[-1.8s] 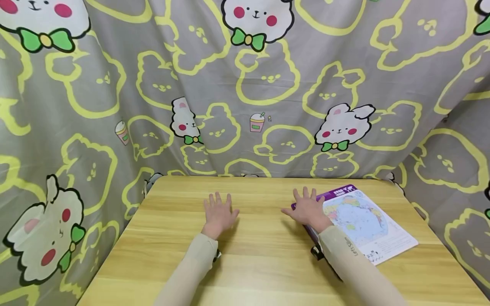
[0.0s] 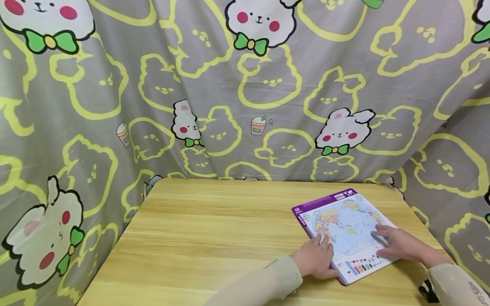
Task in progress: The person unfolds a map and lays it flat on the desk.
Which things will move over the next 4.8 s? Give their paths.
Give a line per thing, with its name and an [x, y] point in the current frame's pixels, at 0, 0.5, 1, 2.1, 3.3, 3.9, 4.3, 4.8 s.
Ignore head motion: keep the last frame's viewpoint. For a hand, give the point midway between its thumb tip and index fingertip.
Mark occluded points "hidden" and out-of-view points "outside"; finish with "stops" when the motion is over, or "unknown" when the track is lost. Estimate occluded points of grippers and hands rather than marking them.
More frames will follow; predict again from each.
purple-edged folding world map: [353, 232] [350, 232] [338, 230] [314, 224] [298, 223] [287, 223] [281, 222] [275, 221]
left hand: [339, 262] [339, 265] [330, 263] [296, 254] [275, 250] unknown
right hand: [377, 247] [382, 248] [375, 249] [352, 246] [330, 248] [318, 248] [312, 248] [305, 248]

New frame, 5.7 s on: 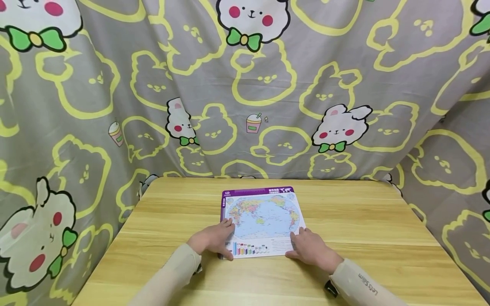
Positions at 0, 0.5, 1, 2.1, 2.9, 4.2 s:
left hand: [235, 244] [235, 243] [236, 245] [241, 251] [245, 257] [253, 264]
right hand: [291, 249] [290, 248] [291, 246] [293, 240] [293, 237] [293, 228]

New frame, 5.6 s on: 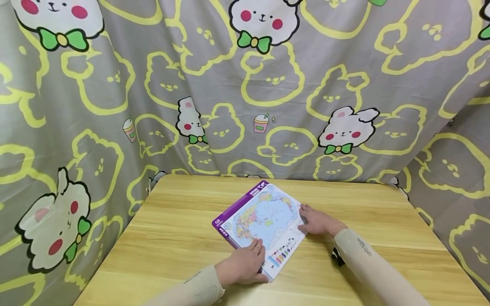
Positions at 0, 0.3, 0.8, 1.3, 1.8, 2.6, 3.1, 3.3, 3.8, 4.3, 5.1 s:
left hand: [267, 267] [271, 268] [275, 267] [270, 261] [243, 235] [239, 234] [238, 236] [239, 238] [240, 240] [240, 242] [242, 247]
right hand: [300, 220] [299, 218] [299, 216] [299, 218] [292, 238] [273, 268] unknown

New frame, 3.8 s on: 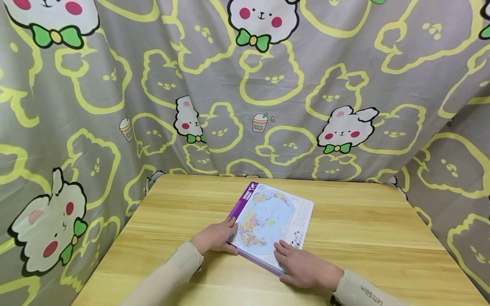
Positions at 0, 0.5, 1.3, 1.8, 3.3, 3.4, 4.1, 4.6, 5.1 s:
purple-edged folding world map: [266, 225] [268, 225] [269, 224] [268, 222] [261, 218] stops
right hand: [276, 267] [279, 264] [283, 258] [285, 254] [276, 245] [276, 245] unknown

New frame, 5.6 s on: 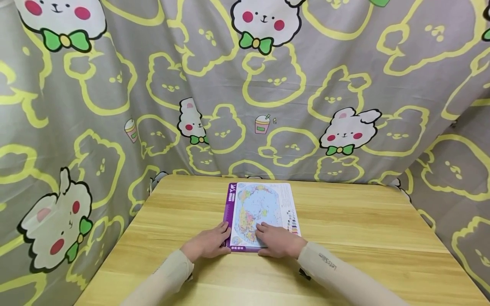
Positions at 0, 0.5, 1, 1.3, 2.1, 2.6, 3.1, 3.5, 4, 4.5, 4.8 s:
purple-edged folding world map: [261, 216] [261, 215] [261, 215] [263, 213] [270, 210] [274, 211] [278, 212] [280, 211] [285, 208] [288, 208] [291, 207]
right hand: [256, 245] [246, 245] [246, 244] [250, 238] [268, 222] [287, 216] [305, 213] [313, 213] [322, 214] [330, 216] [336, 217]

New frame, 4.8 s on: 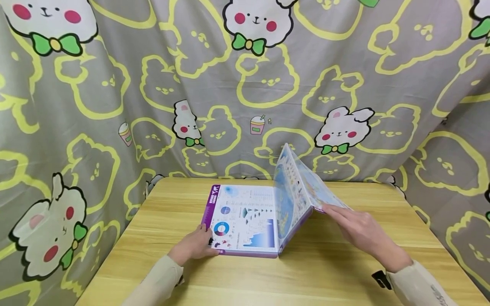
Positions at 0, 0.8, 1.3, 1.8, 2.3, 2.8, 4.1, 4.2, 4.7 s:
right hand: [331, 216] [345, 220] [350, 223] [349, 225] [349, 229] [346, 233] [348, 241] [349, 242] [345, 245]

